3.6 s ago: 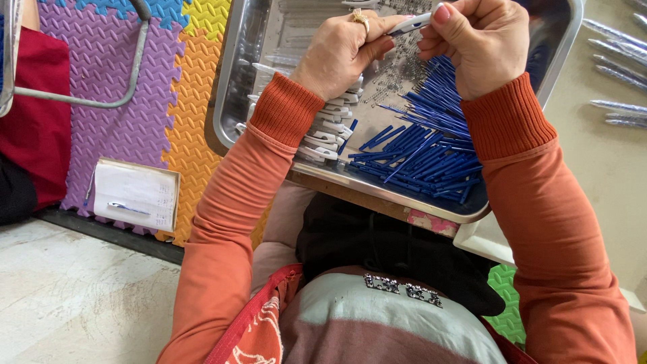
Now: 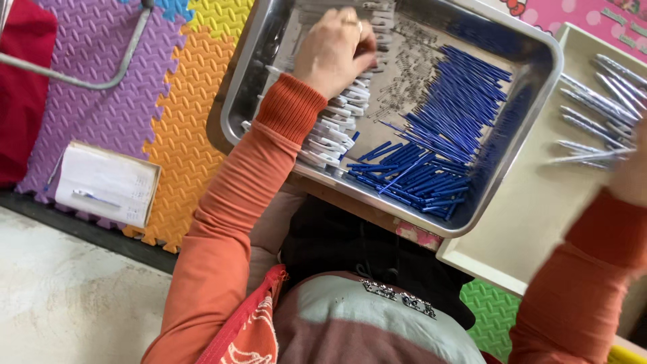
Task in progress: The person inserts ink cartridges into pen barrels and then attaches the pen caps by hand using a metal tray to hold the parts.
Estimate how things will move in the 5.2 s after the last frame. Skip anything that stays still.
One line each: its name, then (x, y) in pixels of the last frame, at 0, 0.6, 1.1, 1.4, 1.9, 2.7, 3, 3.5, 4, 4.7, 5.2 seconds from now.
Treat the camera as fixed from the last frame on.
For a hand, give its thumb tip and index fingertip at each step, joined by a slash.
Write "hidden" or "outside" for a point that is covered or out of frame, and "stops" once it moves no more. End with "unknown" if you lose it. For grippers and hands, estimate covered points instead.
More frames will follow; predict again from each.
assembled blue pen with white clip: (594, 156) (576, 128) stops
clear pen barrel with white clip: hidden (371, 51) (389, 40) (388, 37) (390, 40) (392, 43) (392, 36) (388, 41) (387, 40) (396, 34) hidden
left hand: (376, 57)/(367, 52) (377, 47)/(368, 45) (389, 47)/(401, 34) (386, 42)/(398, 30) (389, 42)/(401, 33) (397, 47)/(405, 39) (387, 45)/(404, 28) (384, 46)/(401, 35) (389, 47)/(399, 34) (397, 42)/(405, 34) unknown
right hand: (627, 94)/(620, 74) (415, 74)/(419, 77) (437, 53)/(431, 41) (440, 46)/(439, 31) (440, 46)/(455, 16) (444, 45)/(454, 14) (457, 65)/(470, 56) (469, 54)/(473, 53) (461, 58)/(463, 59) (470, 36)/(473, 39) (394, 113)/(397, 111)

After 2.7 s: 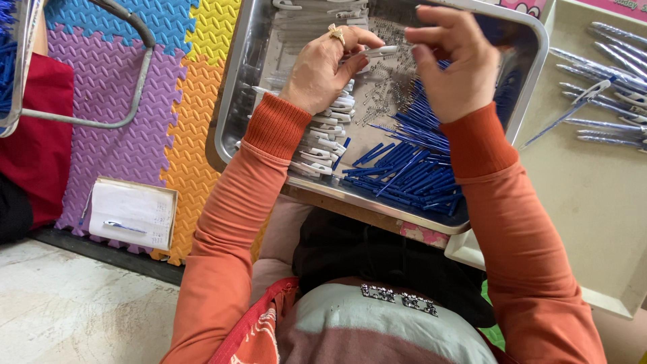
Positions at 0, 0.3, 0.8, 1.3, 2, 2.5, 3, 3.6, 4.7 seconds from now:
clear pen barrel with white clip: (366, 54) (366, 46) (364, 51) (363, 50) (368, 44) hidden hidden (370, 54) (382, 55)
thin blue ink cartridge: hidden hidden (430, 42) (420, 49) (417, 36) hidden hidden hidden hidden
short blue pen plunger: hidden hidden hidden hidden hidden (399, 112) (405, 57) (412, 50) hidden
right hand: (418, 47)/(421, 17) (442, 61)/(454, 50) (452, 48)/(455, 47) (443, 55)/(444, 55) (445, 33)/(448, 36) (381, 119)/(383, 117) (413, 64)/(417, 80) (428, 44)/(425, 49) (428, 33)/(432, 40)

